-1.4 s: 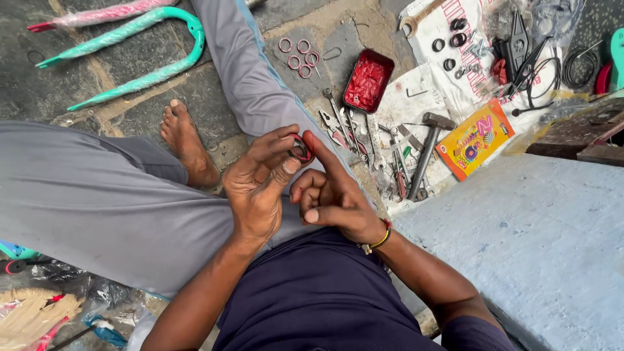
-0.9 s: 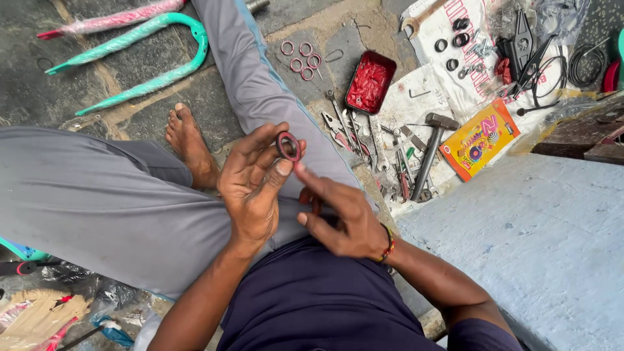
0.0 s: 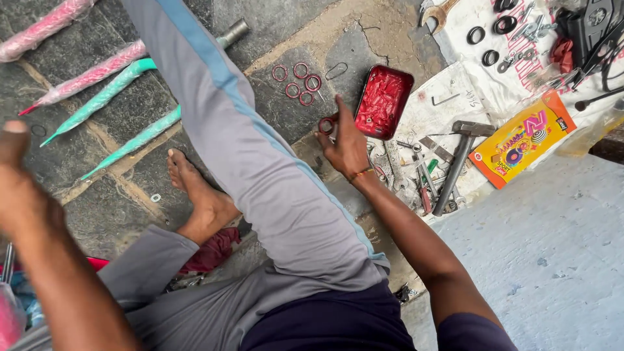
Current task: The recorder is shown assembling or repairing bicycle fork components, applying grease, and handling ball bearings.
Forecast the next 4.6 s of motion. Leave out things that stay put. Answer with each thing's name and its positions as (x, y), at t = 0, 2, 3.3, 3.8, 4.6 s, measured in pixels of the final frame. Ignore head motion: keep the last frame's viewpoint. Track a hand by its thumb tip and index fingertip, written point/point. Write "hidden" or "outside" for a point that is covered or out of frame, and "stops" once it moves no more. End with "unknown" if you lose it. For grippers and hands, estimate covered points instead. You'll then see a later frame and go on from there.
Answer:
greased bearing cup ring: (327, 126) (267, 186) hidden hidden hidden
teal bicycle fork: (146, 132) hidden (54, 263) (52, 258) (51, 269)
right hand: (319, 135)/(345, 96) (340, 192)/(322, 149) outside outside outside

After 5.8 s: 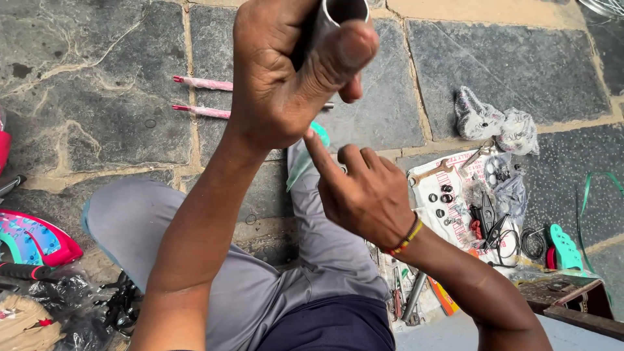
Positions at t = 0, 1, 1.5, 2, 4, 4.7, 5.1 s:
teal bicycle fork: (314, 137) (287, 140) (267, 129) (231, 108) (214, 112) stops
pink bicycle fork: (210, 98) (210, 98) (210, 98) (210, 98) hidden (333, 71) (333, 79)
left hand: (354, 58)/(360, 43) (344, 34)/(358, 30) outside (371, 41)/(349, 29) unknown
right hand: (334, 182)/(326, 122) (328, 170)/(326, 107) (323, 170)/(301, 124) (466, 174)/(515, 133) (477, 151)/(449, 119) (383, 141)/(341, 90) (347, 169)/(340, 121)

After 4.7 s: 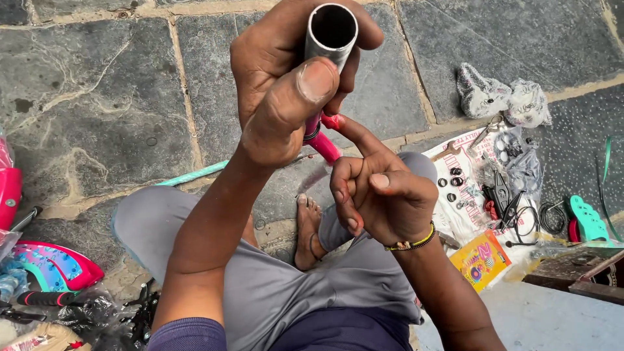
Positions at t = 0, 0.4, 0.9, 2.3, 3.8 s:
pink bicycle fork: (317, 135) (316, 134) (326, 145) (330, 182) (306, 176)
left hand: (315, 70)/(360, 49) (347, 94)/(353, 62) (347, 98)/(366, 75) (360, 93)/(372, 71) (364, 80)/(364, 64)
right hand: (381, 181)/(329, 121) (346, 205)/(333, 150) (332, 205)/(326, 155) (347, 193)/(341, 135) (324, 197)/(325, 129)

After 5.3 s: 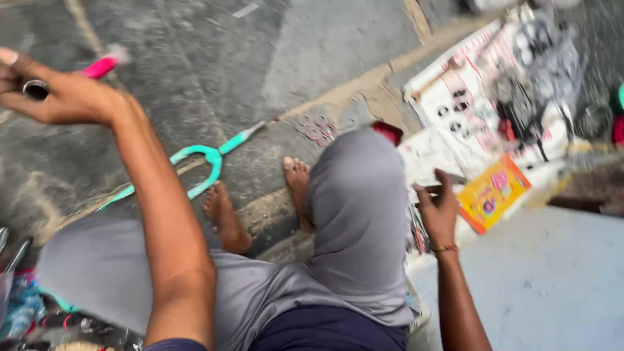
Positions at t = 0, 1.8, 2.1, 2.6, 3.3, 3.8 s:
pink bicycle fork: (90, 72) (100, 226) stops
maroon rag: hidden (201, 299) (180, 309) outside outside outside
left hand: (6, 55)/(24, 62) (214, 288)/(200, 283) (189, 311)/(178, 307) outside outside outside
right hand: (420, 191)/(436, 173) (275, 186)/(247, 141) outside/(98, 345) outside outside outside

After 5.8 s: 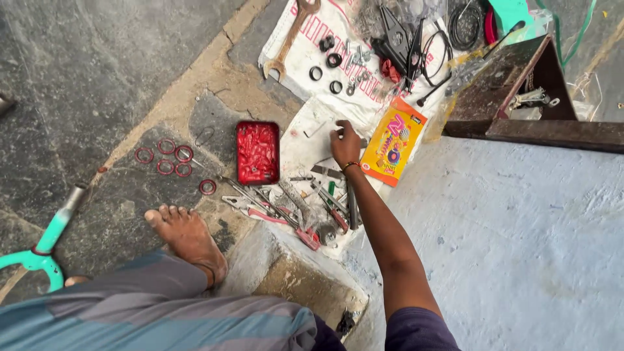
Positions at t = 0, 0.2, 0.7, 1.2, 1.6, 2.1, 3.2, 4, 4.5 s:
small clear plastic bag: (378, 90) (378, 90) (380, 89) (414, 107) outside outside outside outside outside
steel ball bearings: hidden hidden hidden (402, 113) outside hidden outside outside outside
right hand: (332, 132)/(336, 125) (377, 108)/(382, 103) (381, 99)/(383, 86) (418, 114)/(430, 104) outside outside outside outside outside

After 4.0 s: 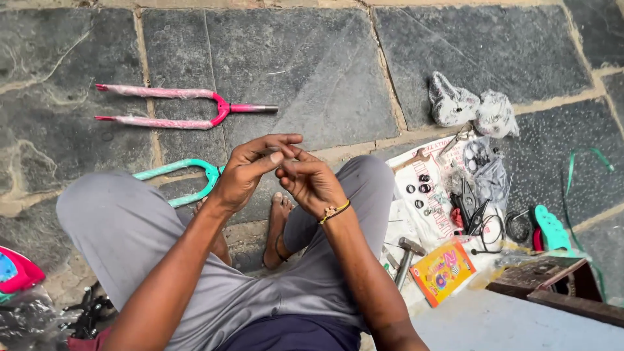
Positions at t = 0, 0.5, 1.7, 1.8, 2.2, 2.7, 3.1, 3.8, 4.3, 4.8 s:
small clear plastic bag: (282, 159) (265, 165) (283, 171) (285, 170) (284, 168) (289, 169) (287, 163) (297, 158) (302, 152) (293, 180)
steel ball bearings: (273, 163) (263, 165) hidden hidden (277, 177) (279, 175) (281, 173) (283, 173) (274, 176) (210, 128)
left hand: (278, 154)/(291, 149) (244, 144)/(268, 142) (265, 149)/(287, 152) (268, 148)/(289, 151) (259, 145)/(291, 148) (278, 146)/(294, 149) (274, 145)/(290, 148) (279, 148)/(295, 134) (258, 143)/(291, 138) (181, 98)/(215, 92)
right hand: (292, 159)/(284, 149) (277, 163)/(279, 158) (284, 162)/(293, 170) (288, 159)/(300, 174) (290, 158)/(302, 173) (301, 154)/(302, 161) (300, 160)/(301, 160) (312, 155)/(313, 146) (318, 158)/(321, 137) (296, 178)/(292, 170)

